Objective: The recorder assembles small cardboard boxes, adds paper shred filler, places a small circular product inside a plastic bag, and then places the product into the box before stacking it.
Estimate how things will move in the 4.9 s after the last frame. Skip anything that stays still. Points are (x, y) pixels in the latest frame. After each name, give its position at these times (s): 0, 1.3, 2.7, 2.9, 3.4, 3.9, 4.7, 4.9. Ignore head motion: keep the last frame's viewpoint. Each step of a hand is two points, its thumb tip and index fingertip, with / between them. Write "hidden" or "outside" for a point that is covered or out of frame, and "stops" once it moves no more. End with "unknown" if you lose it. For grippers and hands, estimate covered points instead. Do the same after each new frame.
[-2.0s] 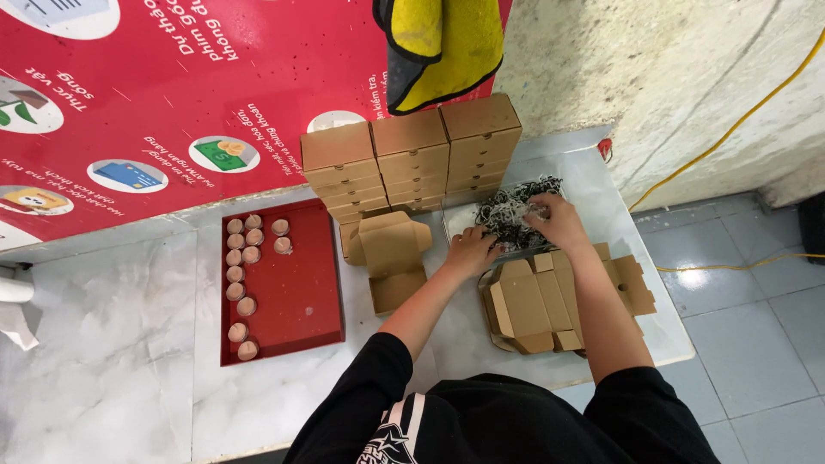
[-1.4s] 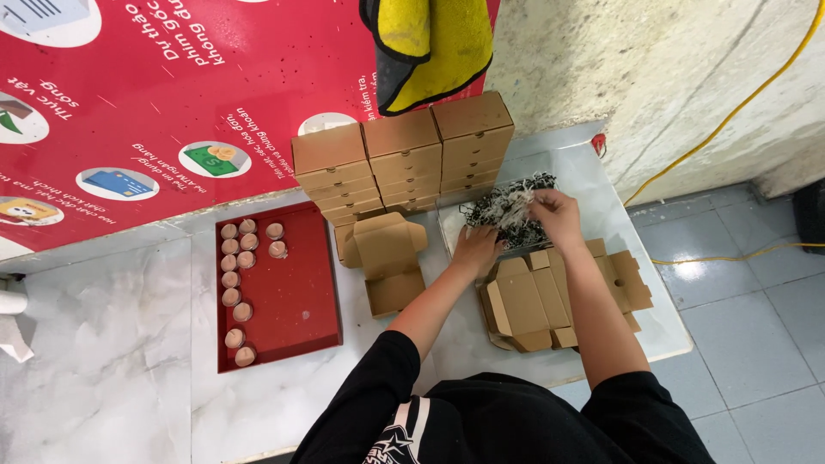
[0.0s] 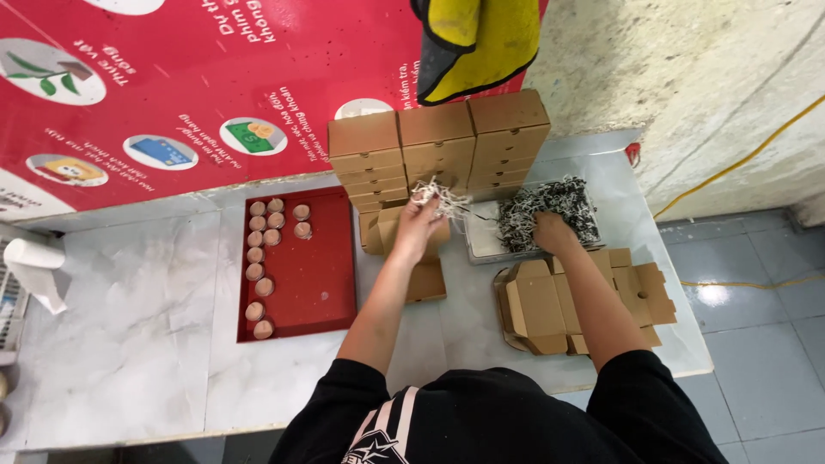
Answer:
clump of mostly white paper shreds: (438, 200) (361, 251) (405, 273) (402, 278) (405, 276) stops
left hand: (435, 200)/(438, 194) (354, 251)/(354, 241) (389, 277)/(388, 271) (382, 279)/(381, 276) (414, 303)/(410, 287) (418, 306)/(404, 283) (424, 300)/(424, 291) (426, 298)/(421, 283)
right hand: (539, 226)/(537, 222) (529, 225)/(530, 218) (418, 267)/(415, 259) (420, 272)/(419, 264) (430, 282)/(419, 287) (437, 289)/(430, 291) (504, 222)/(499, 215) (512, 221)/(509, 213)

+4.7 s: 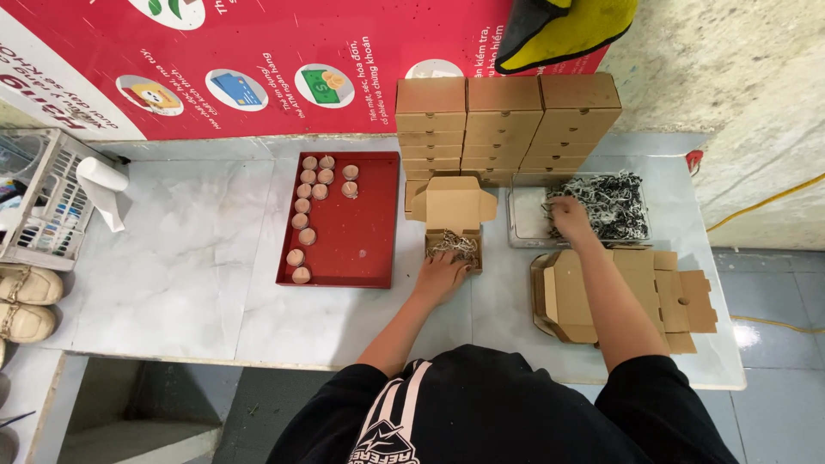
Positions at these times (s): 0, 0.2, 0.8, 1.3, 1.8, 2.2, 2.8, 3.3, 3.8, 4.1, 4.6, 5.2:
small clear plastic bag: hidden hidden hidden (563, 178) (489, 235) (468, 240) (443, 246) (387, 262) (350, 251) (336, 236) (276, 190) (280, 192)
left hand: (466, 271)/(466, 263) (468, 268)/(465, 254) (470, 267)/(464, 250) (457, 242)/(458, 229) (456, 218)/(478, 247) (459, 240)/(464, 241) (439, 252)/(439, 250) (382, 272)/(380, 262) (336, 245)/(332, 237) (313, 222)/(311, 222) (268, 199)/(262, 196) (268, 206)/(263, 199)
right hand: (556, 209)/(551, 201) (563, 210)/(561, 202) (550, 206)/(554, 205) (572, 191)/(572, 189) (497, 238)/(498, 234) (503, 247)/(486, 233) (455, 255)/(459, 240) (397, 273)/(401, 266) (363, 263)/(364, 247) (363, 258)/(364, 258) (305, 252)/(307, 227) (304, 245)/(307, 227)

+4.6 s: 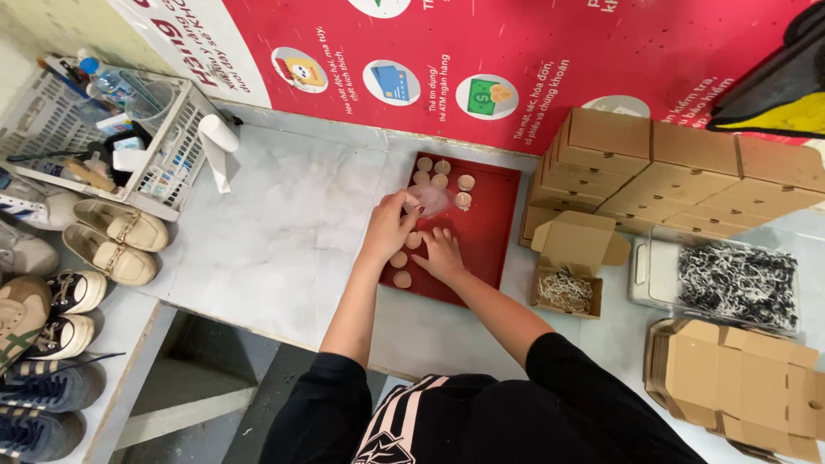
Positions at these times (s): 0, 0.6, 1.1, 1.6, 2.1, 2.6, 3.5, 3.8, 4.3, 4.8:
small clear plastic bag: (429, 201) (429, 203) (468, 214) (526, 254) (533, 268) (537, 269) (575, 266) (580, 277) (566, 291) (568, 294)
small round pink product: (414, 240) (421, 242) (529, 236) (545, 248) (541, 256) (536, 263) (572, 269) (580, 280) (564, 292) hidden
left hand: (419, 209)/(413, 204) (414, 215)/(409, 207) (446, 224)/(449, 215) (521, 273)/(526, 267) (523, 286)/(529, 278) (529, 264)/(532, 253) (543, 261)/(543, 260) (553, 272)/(549, 271) (541, 292)/(532, 278) (549, 300)/(553, 267)
right hand: (415, 259)/(421, 233) (418, 252)/(424, 235) (530, 253)/(542, 224) (561, 267)/(558, 236) (542, 269)/(533, 262) (557, 268)/(549, 265) (602, 284)/(598, 281) (612, 292)/(613, 291) (592, 299)/(599, 305) (591, 300)/(616, 281)

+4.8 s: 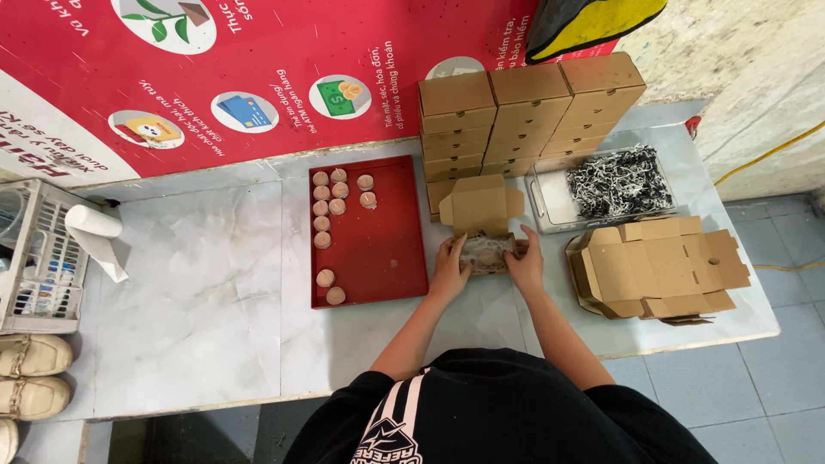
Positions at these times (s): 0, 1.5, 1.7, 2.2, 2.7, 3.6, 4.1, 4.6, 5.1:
small brown cardboard box: (486, 237) (469, 243) (467, 241) (468, 243) (465, 242) (460, 239) (464, 242) (459, 199) (458, 196)
small clear plastic bag: (486, 253) (466, 247) (463, 246) (465, 250) (460, 258) hidden hidden hidden hidden
left hand: (472, 265)/(464, 234) (460, 275)/(414, 218) (460, 272)/(419, 213) (454, 271)/(423, 215) (452, 265)/(421, 218) (440, 258)/(414, 221) (450, 256)/(427, 230) (451, 223)/(427, 186) (446, 218)/(422, 181)
right hand: (506, 251)/(520, 226) (531, 228)/(526, 203) (531, 234)/(510, 217) (520, 235)/(507, 211) (501, 256)/(502, 213) (487, 258)/(489, 226) (494, 248)/(494, 233) (477, 205)/(487, 187) (478, 197)/(492, 182)

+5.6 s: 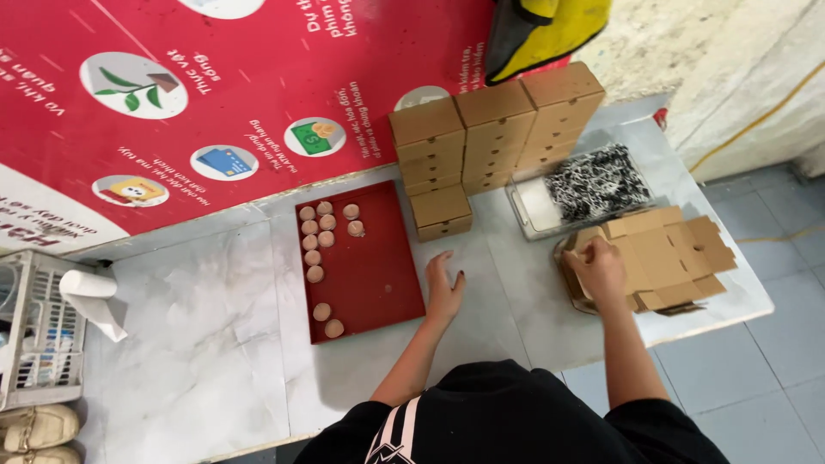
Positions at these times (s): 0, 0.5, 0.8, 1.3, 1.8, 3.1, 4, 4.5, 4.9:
small brown cardboard box (folded from flat blank): (651, 258) (648, 264) (655, 260) (636, 211) (563, 236) (502, 268) (501, 273) (491, 259) (498, 256)
left hand: (461, 274)/(449, 252) (570, 293)/(575, 279) (583, 284)/(577, 269) (559, 233)/(606, 234) (482, 241)/(506, 225) (495, 305)/(461, 279) (491, 314)/(476, 266) (494, 311)/(475, 265) (492, 303)/(485, 278)
right hand: (565, 254)/(586, 253) (582, 273)/(582, 270) (606, 251)/(609, 260) (692, 257)/(687, 247) (664, 185)/(669, 181) (530, 275)/(530, 244) (532, 293)/(506, 250) (513, 267)/(506, 242) (526, 289)/(524, 265)

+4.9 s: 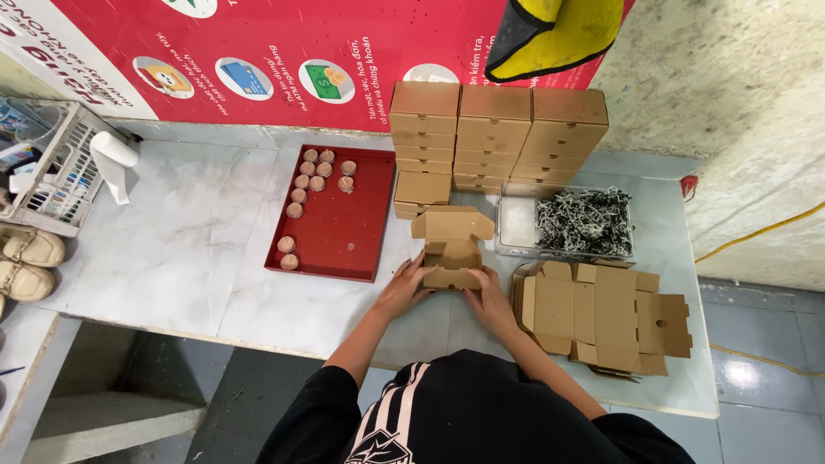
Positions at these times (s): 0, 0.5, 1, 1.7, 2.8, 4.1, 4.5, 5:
clump of black and white paper shreds: hidden hidden hidden (588, 212) (448, 219) (449, 269) stops
left hand: (431, 292)/(434, 267) (435, 289)/(434, 280) (454, 271)/(451, 244) (568, 212)/(572, 195) (428, 207)/(435, 201) (431, 270)/(433, 251) (456, 294)/(449, 269) (451, 293)/(454, 277)
right hand: (464, 290)/(471, 267) (471, 289)/(473, 275) (564, 230)/(582, 210) (577, 223)/(607, 188) (564, 238)/(576, 192) (467, 269)/(460, 256) (469, 253)/(461, 247) (540, 214)/(544, 215)

